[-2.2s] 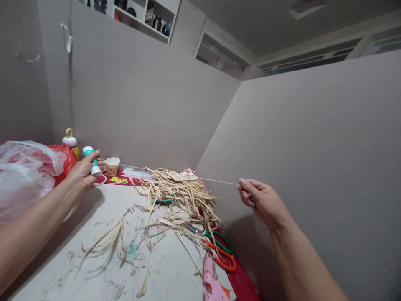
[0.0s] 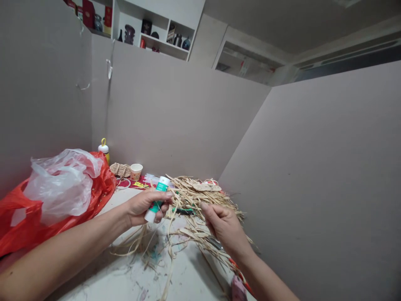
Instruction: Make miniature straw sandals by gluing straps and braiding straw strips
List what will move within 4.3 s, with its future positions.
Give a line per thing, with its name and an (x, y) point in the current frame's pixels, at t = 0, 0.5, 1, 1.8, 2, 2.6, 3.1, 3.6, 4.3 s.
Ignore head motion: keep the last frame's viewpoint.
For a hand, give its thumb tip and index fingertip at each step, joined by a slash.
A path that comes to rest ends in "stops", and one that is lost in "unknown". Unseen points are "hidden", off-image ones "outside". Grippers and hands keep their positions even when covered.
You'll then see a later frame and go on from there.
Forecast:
white thread spool with green label: (157, 199) (153, 190) (151, 185) (147, 183) (165, 214) (158, 204) (158, 205) (161, 208) (164, 215)
thin white piece of thread: (189, 201) (187, 205) (199, 198) (222, 186) (221, 187) (220, 189) (228, 192) (228, 198) (237, 197)
left hand: (174, 196)/(168, 202) (169, 185)/(171, 188) (168, 181)/(170, 184) (160, 180)/(162, 183) (178, 210)/(187, 209) (173, 205)/(166, 205) (172, 198)/(168, 203) (172, 198)/(169, 207) (176, 209)/(171, 216)
right hand: (200, 205)/(212, 226) (197, 208)/(196, 214) (173, 214)/(173, 189) (237, 188)/(238, 198) (212, 187)/(213, 196) (234, 187)/(239, 196) (244, 190)/(247, 198) (250, 192)/(251, 196) (259, 194)/(261, 200)

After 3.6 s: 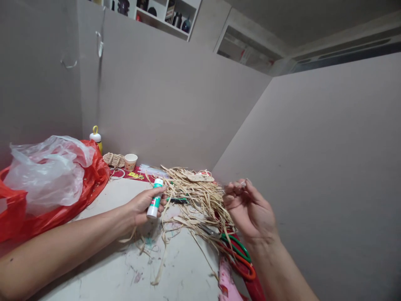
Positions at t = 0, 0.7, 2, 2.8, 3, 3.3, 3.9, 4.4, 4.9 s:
white thread spool with green label: (155, 197) (158, 205) hidden hidden (158, 214) stops
scissors with green and orange handles: (232, 249) (232, 249) (232, 249) (232, 249) (232, 249) (232, 249) (227, 245) (266, 270) (212, 231)
thin white piece of thread: (222, 187) (231, 187) (223, 205) (228, 195) (214, 185) (225, 201) (169, 161) (158, 154) (163, 158)
left hand: (167, 188)/(164, 197) (171, 198)/(165, 205) (206, 215)/(206, 227) (183, 216)/(194, 203) (185, 192)/(195, 177) (216, 210)/(210, 230) (169, 161)/(176, 175) (158, 153)/(166, 162) (163, 158)/(171, 167)
right hand: (245, 182)/(245, 185) (253, 183)/(254, 189) (236, 192)/(235, 200) (235, 190)/(236, 198) (230, 190)/(232, 198) (234, 193)/(232, 197) (237, 260)/(230, 248) (269, 282)/(263, 277) (210, 250)/(217, 239)

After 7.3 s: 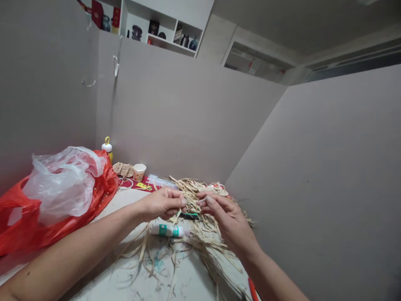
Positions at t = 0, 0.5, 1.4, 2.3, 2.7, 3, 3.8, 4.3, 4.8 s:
small bundle of straw strips: (142, 244) (142, 244) (99, 193) (127, 195) (119, 195) (125, 198) (129, 201) (133, 205) (133, 203)
thin white piece of thread: (195, 201) (185, 184) (166, 156) (159, 166) (160, 164) (161, 175) (160, 174) (163, 175) (164, 177)
left hand: (192, 201)/(184, 210) (158, 210)/(152, 211) (140, 161)/(141, 162) (157, 159)/(156, 162) (153, 158)/(151, 159) (158, 162)/(155, 163) (161, 168)/(158, 169) (165, 172)/(162, 173) (164, 175)/(160, 175)
right hand: (207, 197)/(205, 206) (242, 184)/(249, 202) (171, 154)/(178, 151) (165, 166)/(166, 161) (169, 167)/(170, 174) (167, 173)/(169, 182) (165, 175)/(166, 183) (165, 176)/(165, 186) (169, 176)/(169, 182)

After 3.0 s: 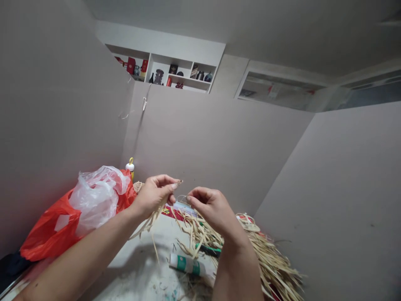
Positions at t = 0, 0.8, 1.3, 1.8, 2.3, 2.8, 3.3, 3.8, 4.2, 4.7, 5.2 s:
small bundle of straw strips: (154, 216) (156, 219) (158, 224) (158, 222) (153, 226) (162, 217) (148, 200) (159, 214) (160, 215) (138, 198) (154, 211)
thin white piece of thread: (182, 197) (182, 196) (184, 198) (185, 200) (188, 205) (184, 192) (181, 196) (183, 194) (180, 186) (178, 195) (179, 194)
left hand: (180, 185)/(177, 185) (182, 190)/(180, 192) (186, 195)/(183, 196) (185, 198)/(181, 198) (190, 211)/(187, 212) (183, 188)/(180, 190) (177, 197)/(179, 201) (182, 194)/(179, 195) (179, 185)/(175, 185) (173, 195)/(175, 199) (179, 196)/(176, 196)
right hand: (188, 197)/(190, 206) (186, 199)/(187, 207) (186, 199)/(186, 209) (190, 199)/(190, 206) (189, 200)/(190, 207) (189, 192)/(186, 202) (185, 199)/(189, 210) (186, 192)/(187, 204) (185, 187)/(181, 196) (179, 198)/(181, 207) (183, 192)/(182, 204)

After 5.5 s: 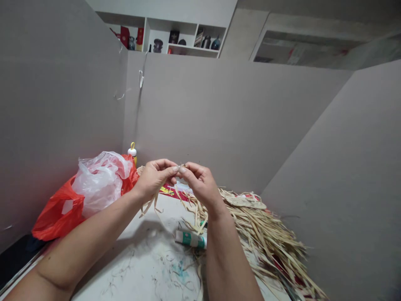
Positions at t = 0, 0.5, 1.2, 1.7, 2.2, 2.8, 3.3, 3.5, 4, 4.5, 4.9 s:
small bundle of straw strips: (157, 196) (162, 198) (175, 185) (166, 195) (168, 212) (166, 207) (163, 213) (168, 210) (170, 215) (159, 214) (160, 216)
thin white piece of thread: (180, 169) (185, 174) (183, 174) (181, 175) (180, 170) (177, 171) (174, 175) (180, 175) (184, 175) (184, 176) (187, 178)
left hand: (181, 168)/(178, 170) (171, 158)/(166, 166) (178, 181)/(174, 190) (174, 178)/(166, 188) (175, 164)/(174, 176) (175, 165)/(175, 175) (171, 165)/(173, 172) (178, 170)/(178, 175) (182, 177)/(182, 183) (182, 175)/(180, 179) (184, 178)/(181, 181)
right hand: (180, 168)/(183, 180) (185, 172)/(194, 185) (188, 171)/(196, 183) (189, 171)/(197, 183) (186, 170)/(202, 184) (178, 172)/(185, 183) (178, 178)/(178, 189) (185, 177)/(189, 190) (188, 178)/(192, 191) (183, 186)/(177, 167) (189, 178)/(192, 184)

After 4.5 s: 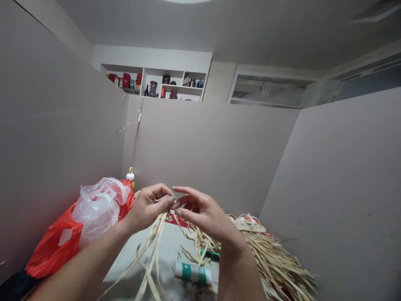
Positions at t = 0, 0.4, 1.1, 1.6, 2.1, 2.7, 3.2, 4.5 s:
small bundle of straw strips: (155, 238) (156, 240) (165, 240) (166, 241) (159, 241) (153, 238) (154, 244) (159, 212)
left hand: (175, 199)/(173, 203) (176, 203)/(175, 205) (174, 200)/(171, 202) (177, 206)/(172, 198) (179, 208)/(175, 200) (170, 205)/(178, 206) (173, 204)/(179, 201) (163, 197)/(167, 192)
right hand: (176, 210)/(171, 192) (181, 202)/(184, 208) (180, 205)/(183, 212) (185, 193)/(179, 191) (179, 201)/(176, 197) (174, 202)/(172, 201) (178, 201)/(179, 203) (177, 201)/(179, 202)

